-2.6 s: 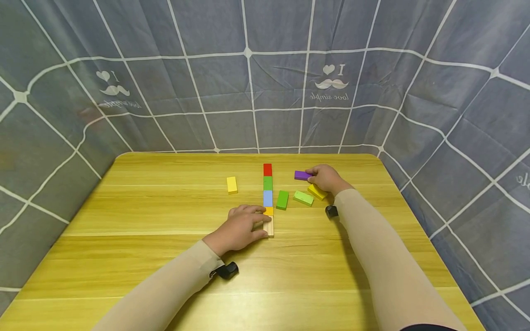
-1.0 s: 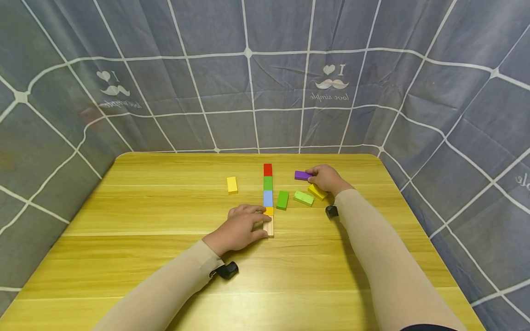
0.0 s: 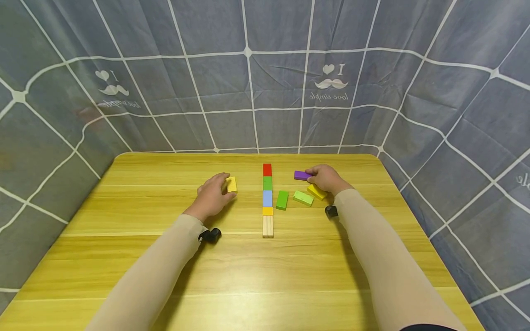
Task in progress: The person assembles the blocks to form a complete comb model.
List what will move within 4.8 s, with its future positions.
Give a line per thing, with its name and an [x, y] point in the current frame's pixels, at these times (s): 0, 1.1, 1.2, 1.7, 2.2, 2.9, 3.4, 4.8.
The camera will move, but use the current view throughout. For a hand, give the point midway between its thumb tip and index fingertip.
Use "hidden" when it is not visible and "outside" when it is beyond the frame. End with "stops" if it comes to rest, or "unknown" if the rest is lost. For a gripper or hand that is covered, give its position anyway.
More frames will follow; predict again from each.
pale yellow block: [232, 185] [232, 185] [232, 184] [232, 184] [232, 185] [231, 189] [235, 217] [259, 248]
left hand: [229, 184] [227, 185] [227, 185] [227, 185] [227, 186] [225, 190] [231, 216] [254, 251]

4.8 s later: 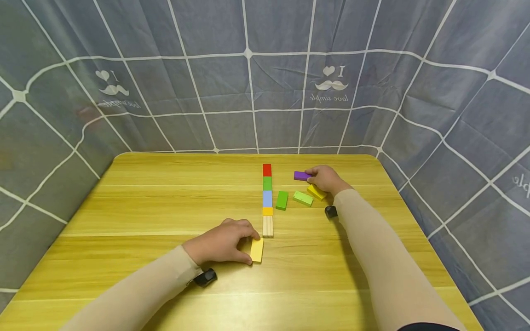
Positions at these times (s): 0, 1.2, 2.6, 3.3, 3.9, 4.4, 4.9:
pale yellow block: [257, 250] [266, 248] stops
left hand: [252, 253] [261, 251] [264, 250] [264, 249] [264, 248] [265, 234] [267, 225]

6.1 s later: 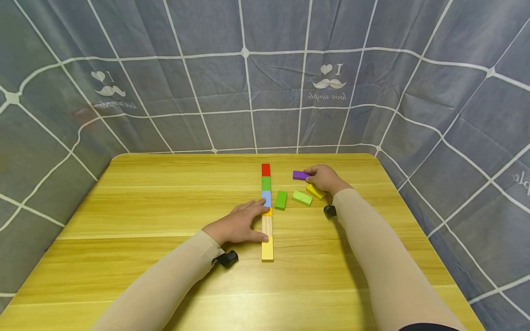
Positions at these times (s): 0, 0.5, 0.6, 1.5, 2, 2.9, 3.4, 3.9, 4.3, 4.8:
purple block: [301, 175] [301, 175] [301, 175] [299, 174] [288, 168] [280, 168] stops
right hand: [302, 175] [301, 175] [302, 175] [299, 174] [289, 167] [280, 167] stops

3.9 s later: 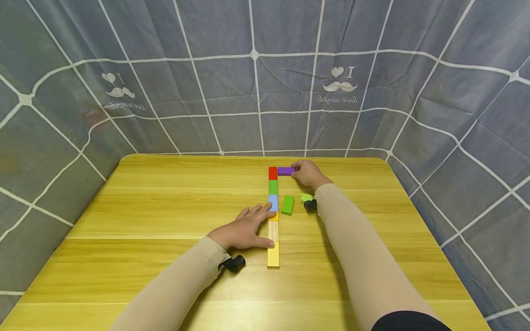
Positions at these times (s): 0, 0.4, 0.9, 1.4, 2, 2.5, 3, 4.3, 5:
right hand: [287, 171] [287, 171] [287, 171] [287, 171] [295, 170] [310, 180] [321, 193] [321, 199] [323, 198]

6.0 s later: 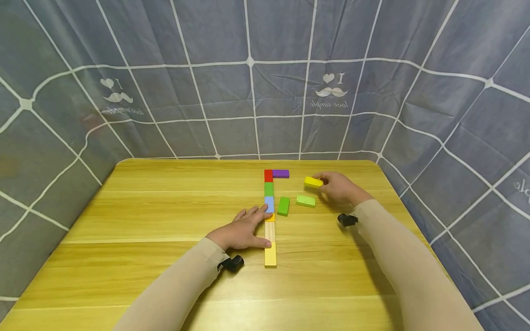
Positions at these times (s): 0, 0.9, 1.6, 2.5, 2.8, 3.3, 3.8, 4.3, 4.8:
bright yellow block: [314, 183] [289, 180] [284, 185] stops
right hand: [313, 183] [290, 181] [284, 185] [285, 185] [285, 184] [284, 184] [284, 185] [283, 184] [280, 199]

